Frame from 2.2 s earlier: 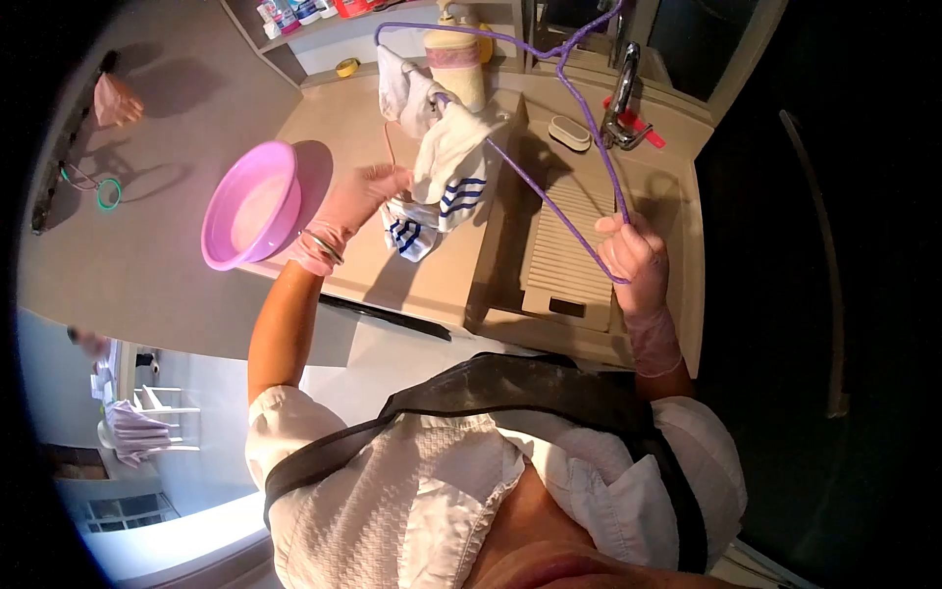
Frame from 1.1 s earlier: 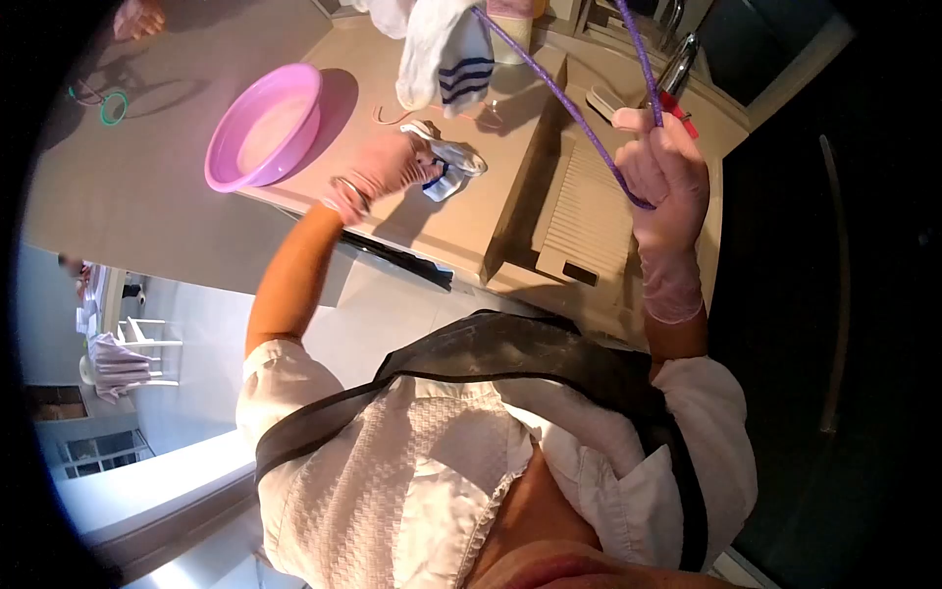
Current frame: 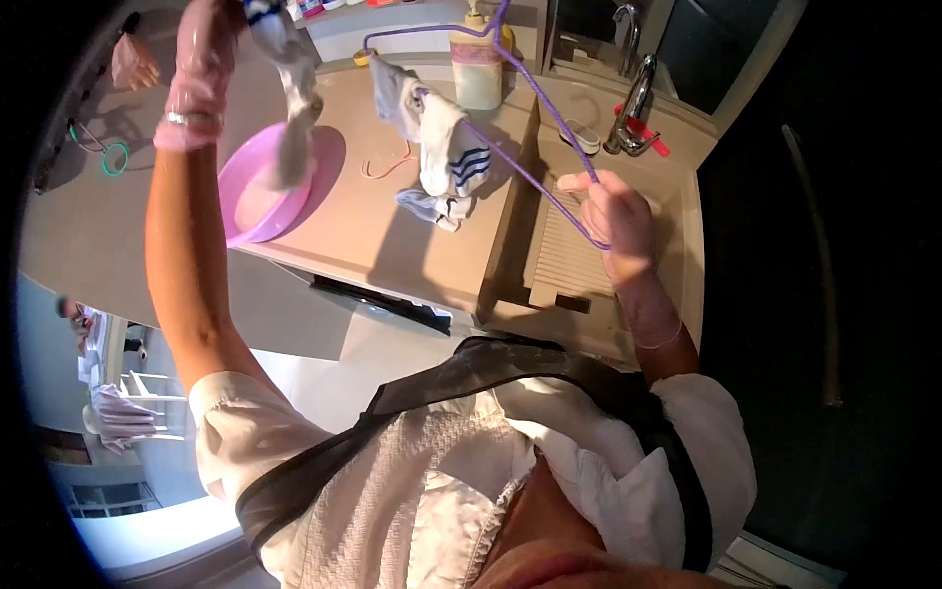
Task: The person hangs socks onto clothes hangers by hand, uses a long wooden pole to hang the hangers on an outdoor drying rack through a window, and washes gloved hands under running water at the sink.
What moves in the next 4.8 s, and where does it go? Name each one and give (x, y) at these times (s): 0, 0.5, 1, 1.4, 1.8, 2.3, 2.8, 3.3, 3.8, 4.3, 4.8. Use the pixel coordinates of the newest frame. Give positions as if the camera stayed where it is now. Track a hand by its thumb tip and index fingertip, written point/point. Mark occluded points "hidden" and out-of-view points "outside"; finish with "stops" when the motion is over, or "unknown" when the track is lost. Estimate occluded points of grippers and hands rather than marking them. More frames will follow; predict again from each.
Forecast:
purple clothes hanger: (497, 97) (463, 90) (476, 84) (471, 83) (484, 100) (475, 89) (452, 111) (568, 95) (550, 83) (527, 108) (511, 107)
white sock with blue stripes: (450, 147) (421, 164) (437, 171) (415, 113) (438, 113) (431, 106) (450, 110) (468, 114) (483, 133) (481, 154) (469, 156)
white sock with blue stripes: (294, 88) (490, 164) (488, 196) (483, 179) (535, 219) (492, 182) (465, 184) (527, 154) (537, 173) (532, 189) (518, 186)
white sock with black logo: (427, 206) (427, 206) (427, 206) (427, 206) (427, 206) (427, 206) (427, 206) (427, 206) (412, 193) (394, 181) (402, 198)
white sock with black logo: hidden hidden hidden hidden hidden hidden hidden (459, 209) (399, 141) (396, 147) (424, 151)
short white sock: (387, 88) (328, 94) (349, 82) (350, 78) (396, 72) (392, 79) (338, 120) (386, 92) (431, 71) (432, 97) (418, 98)
short white sock: (411, 107) (351, 95) (376, 97) (380, 97) (411, 91) (407, 96) (364, 133) (434, 66) (457, 83) (452, 115) (439, 112)
left hand: outside (429, 35)/(447, 49) (511, 87)/(507, 82) (466, 152)/(455, 173) (510, 147)/(509, 175) (458, 107)/(473, 122) (454, 135)/(440, 140) (403, 156)/(401, 149) (382, 169)/(384, 165) (375, 119)/(376, 121) (393, 134)/(393, 140)
right hand: (594, 191)/(567, 190) (582, 195)/(555, 194) (588, 179)/(560, 183) (564, 186)/(572, 197) (535, 196)/(548, 178) (538, 190)/(542, 191) (558, 191)/(553, 209) (657, 172)/(629, 181) (647, 187)/(628, 198) (621, 198)/(604, 212) (606, 187)/(591, 198)

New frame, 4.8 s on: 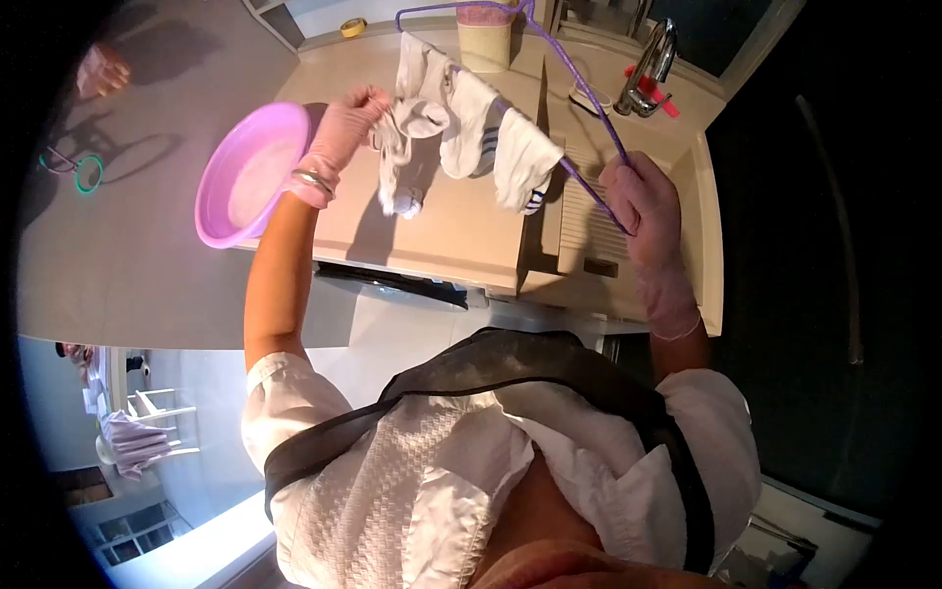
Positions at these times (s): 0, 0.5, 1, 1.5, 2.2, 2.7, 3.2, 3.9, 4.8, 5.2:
purple clothes hanger: (518, 74) (506, 77) (514, 72) (497, 71) (410, 67) (369, 86) (356, 92) (368, 91) (399, 95) (315, 113)
white sock with blue stripes: (469, 127) (463, 136) (469, 132) (461, 136) (412, 184) (349, 134) (343, 181) (352, 177) (385, 164) (351, 174)
white sock with blue stripes: (524, 162) (517, 172) (523, 166) (513, 167) (461, 177) (460, 181) (389, 155) (429, 189) (448, 187) (381, 214)
white sock with black logo: (397, 169) (411, 184) (402, 198) (365, 135) (550, 148) (525, 180) (521, 246) (497, 237) (510, 213) (372, 195)
white sock with black logo: (419, 121) (429, 174) stops
short white sock: (412, 63) (404, 78) (416, 71) (404, 75) (313, 118) (277, 124) (259, 144) (254, 125) (295, 120) (306, 109)
short white sock: (436, 78) (430, 94) (439, 88) (428, 94) (341, 120) (316, 130) (293, 149) (291, 132) (322, 119) (318, 128)
left hand: (389, 100)/(389, 106) (372, 96)/(368, 104) (390, 180)/(374, 188) (348, 82)/(343, 93) (449, 65)/(470, 74) (449, 64)/(470, 67) (514, 168)/(502, 153) (318, 134)/(310, 122) (382, 136)/(371, 137) (282, 104)/(301, 93)
right hand: (623, 168)/(605, 178) (613, 175)/(597, 185) (619, 169)/(601, 180) (599, 153)/(590, 168) (549, 126)/(540, 122) (545, 153)/(530, 125) (534, 142)/(513, 100) (550, 161)/(537, 118) (551, 164)/(538, 126) (425, 193)/(413, 152)

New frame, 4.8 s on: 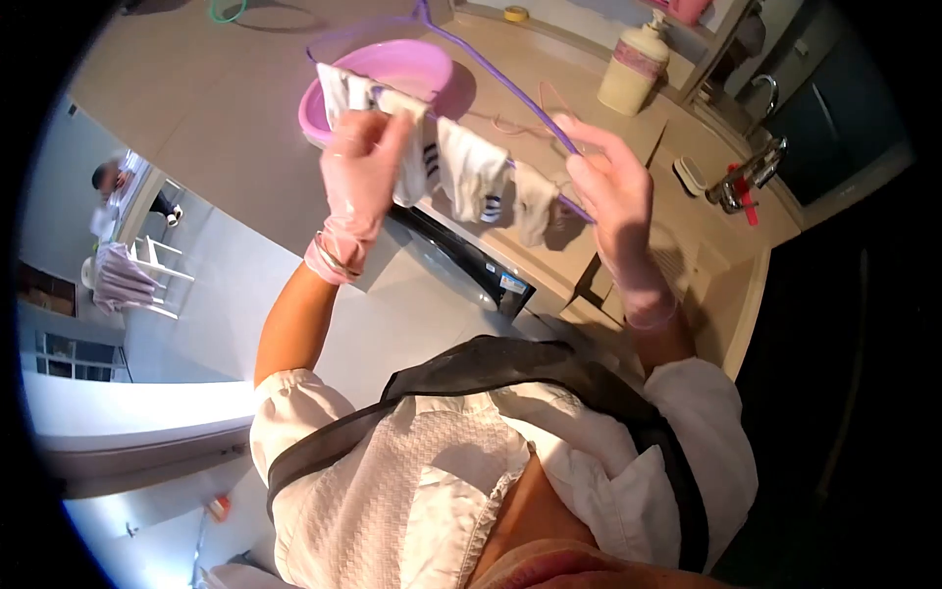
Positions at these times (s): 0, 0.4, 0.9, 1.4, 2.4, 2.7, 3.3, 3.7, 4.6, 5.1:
purple clothes hanger: (437, 81) (355, 86) (287, 146) (328, 114) (428, 90) (460, 88) (455, 83) (468, 75) (383, 51) (390, 57)
white sock with blue stripes: (412, 147) (378, 153) (337, 162) (412, 168) (478, 126) (511, 122) hidden hidden (348, 116) (346, 113)
white sock with blue stripes: (474, 174) (405, 194) (330, 222) (364, 218) (440, 143) (472, 132) (457, 180) (453, 124) (419, 143) (426, 151)
white sock with black logo: (533, 203) (409, 168) (313, 290) (308, 283) (385, 199) (412, 185) (435, 191) (484, 160) (476, 146) (476, 170)
white sock with black logo: (454, 163) (454, 163) (454, 163) (539, 172) (454, 254) (456, 222) (471, 170) (525, 190) (486, 93) (493, 165)
short white sock: (333, 91) (343, 83) (354, 75) (486, 73) (531, 63) (557, 77) hidden hidden (272, 105) (268, 110)
short white sock: (359, 94) (352, 103) (345, 113) (448, 114) (507, 90) (535, 97) hidden hidden (311, 104) (311, 114)
left hand: (410, 122)/(397, 122) (323, 72)/(340, 68) (254, 102)/(279, 94) (286, 69)/(319, 74) outside/(470, 6) (482, 5)/(486, 18) (493, 6)/(500, 18) outside (407, 4)/outside (432, 14)/outside
right hand: (574, 161)/(564, 125) (454, 175)/(446, 135) (470, 161)/(462, 139) (552, 152)/(556, 152) (421, 206)/(411, 195) (450, 178)/(444, 173) (503, 154)/(499, 138) (574, 138)/(562, 115) (493, 159)/(497, 82) (489, 139)/(513, 72)

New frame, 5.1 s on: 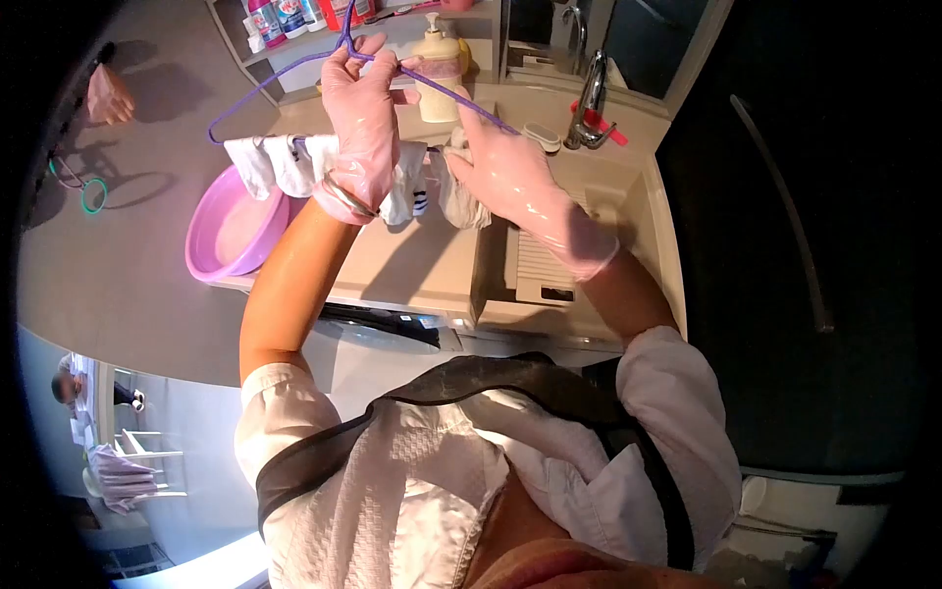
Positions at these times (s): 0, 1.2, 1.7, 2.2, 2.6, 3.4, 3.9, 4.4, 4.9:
purple clothes hanger: (356, 100) (423, 131) (397, 126) (390, 121) (382, 82) (427, 78) (438, 85) (476, 88) (515, 82)
white sock with blue stripes: (324, 159) hidden hidden (430, 144) (450, 155) (462, 164) (479, 157) (506, 160) (567, 121)
white sock with blue stripes: (405, 183) (424, 203) (427, 196) (407, 188) (390, 185) (399, 177) (412, 177) (436, 178) (471, 175)
white sock with black logo: (453, 191) (447, 229) (448, 206) (397, 231) (323, 210) (332, 188) (345, 202) (366, 200) (403, 184)
white sock with black logo: (471, 184) (464, 272) (490, 212) (372, 256) (288, 226) (289, 197) (301, 212) (324, 213) (362, 201)
short white sock: (250, 166) hidden hidden hidden (541, 105) (587, 116) (615, 115) (626, 128) (644, 127)
short white sock: (291, 165) hidden hidden hidden (494, 121) (518, 138) (548, 148) (588, 123) (610, 127)
left hand: (389, 53)/(368, 42) (391, 51)/(411, 47) (370, 56)/(386, 49) (392, 48)/(414, 53) (370, 20)/(380, 40) (403, 20)/(406, 40) (427, 28)/(433, 51) (482, 28)/(482, 52) (537, 34)/(528, 57)
right hand: (460, 161)/(470, 95) (482, 260)/(488, 230) (485, 220)/(471, 184) (453, 253)/(436, 239) (569, 109)/(567, 95) (605, 121)/(626, 105) (568, 134)/(567, 131) (525, 148)/(526, 142) (533, 149)/(538, 140)

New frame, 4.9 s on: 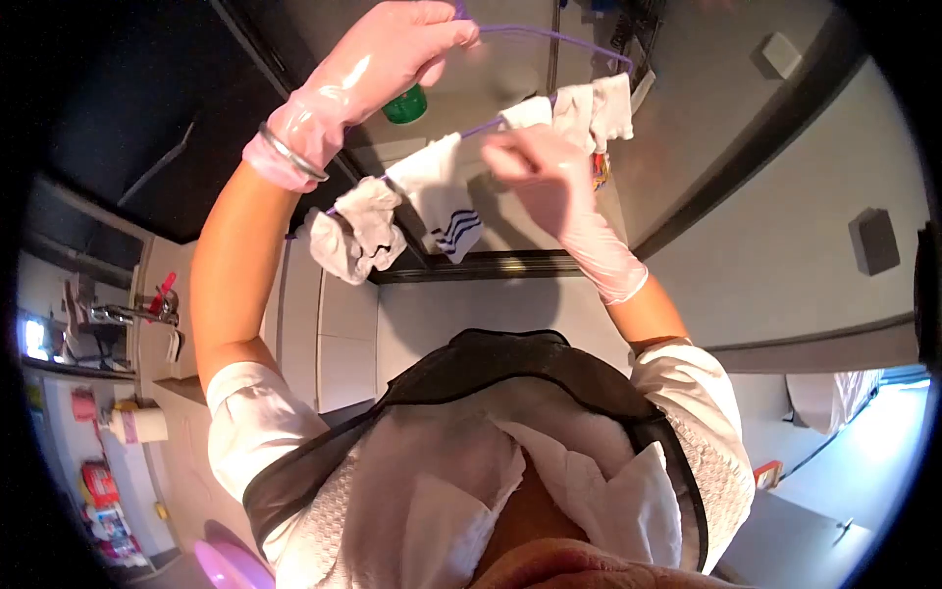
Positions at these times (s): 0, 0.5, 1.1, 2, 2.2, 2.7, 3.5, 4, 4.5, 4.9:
purple clothes hanger: (464, 88) (501, 72) (517, 57) (541, 76) (538, 74) (511, 64) (320, 117) (284, 139) (253, 250) (263, 210)
white sock with blue stripes: (528, 118) (571, 113) (576, 100) (566, 100) (568, 115) (537, 94) (375, 130) (330, 147) (293, 245) (299, 199)
white sock with blue stripes: (440, 196) (521, 114) (537, 113) (525, 163) (543, 122) (514, 102) (338, 157) (302, 178) (288, 275) (286, 228)
white sock with black logo: (374, 221) (424, 189) (478, 123) hidden hidden hidden (293, 188) (261, 209) (274, 314) (267, 266)
white sock with black logo: (339, 247) (383, 219) (427, 191) (478, 180) (471, 203) (452, 194) (261, 225) (233, 244) (262, 354) (252, 303)
short white sock: (612, 107) (632, 77) (617, 53) (593, 75) (597, 80) (560, 53) (460, 89) (377, 91) (300, 195) (314, 149)
short white sock: (575, 115) (606, 94) (598, 69) (580, 87) (584, 92) (549, 70) (410, 100) (353, 118) (295, 217) (305, 172)
black-framed window sash: (890, 152) (890, 152) (890, 152) (890, 152) (890, 152) (890, 152) (890, 152) (890, 152) outside outside
left hand: (474, 32)/(472, 58) outside/(521, 24) outside/(552, 17) (570, 36)/(565, 50) (567, 37)/(566, 51) (518, 24)/(522, 35) (290, 111)/(299, 121) (245, 129)/(254, 143) (237, 246)/(245, 252) (243, 199)/(255, 207)
right hand: (502, 149)/(506, 137) (484, 154)/(490, 139) (446, 176)/(448, 157) (488, 142)/(486, 142) (477, 158)/(473, 160) (473, 160)/(471, 137) (493, 110)/(511, 84) (511, 72)/(514, 72) (370, 22)/(377, 8) outside

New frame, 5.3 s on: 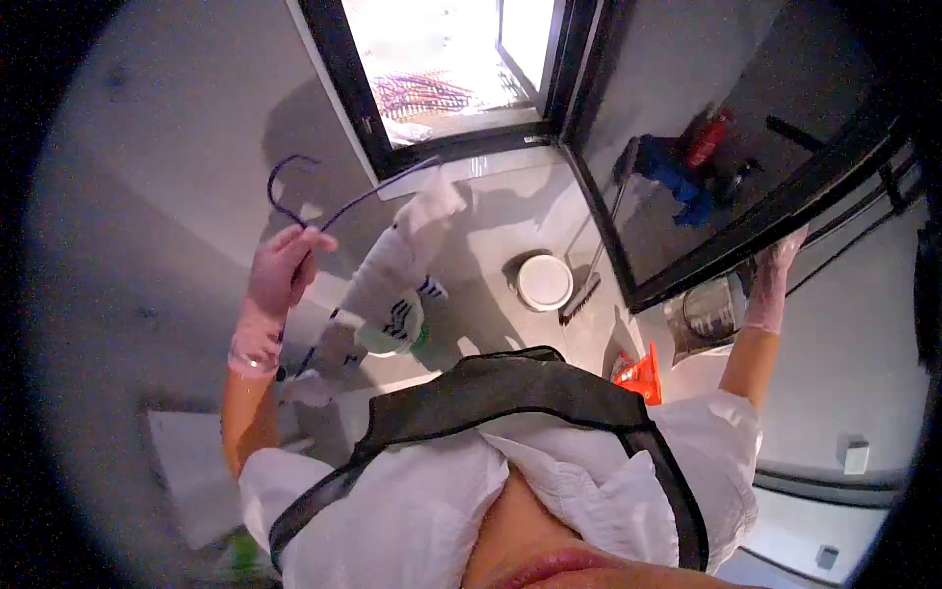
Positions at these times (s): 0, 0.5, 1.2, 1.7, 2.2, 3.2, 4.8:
purple clothes hanger: (341, 265) (414, 150) (474, 74) (504, 85) (455, 34) (426, 21) (593, 249)
white sock with blue stripes: (400, 265) (449, 136) hidden hidden hidden hidden hidden
white sock with blue stripes: (378, 305) (436, 184) hidden hidden hidden hidden hidden
white sock with black logo: (306, 389) (433, 255) (492, 182) (509, 185) hidden hidden hidden
long wooden pole: (332, 59) (332, 59) (332, 59) (332, 59) outside outside (839, 370)
left hand: (309, 228)/(324, 245) (427, 80)/(435, 83) (447, 25)/(463, 23) (407, 102)/(393, 103) (262, 107)/(241, 111) outside (560, 79)/(612, 92)
right hand: (782, 207)/(777, 198) (579, 274)/(570, 273) (492, 140)/(485, 136) (527, 140)/(513, 138) (469, 112)/(447, 119) (462, 111)/(445, 117) (607, 415)/(614, 392)

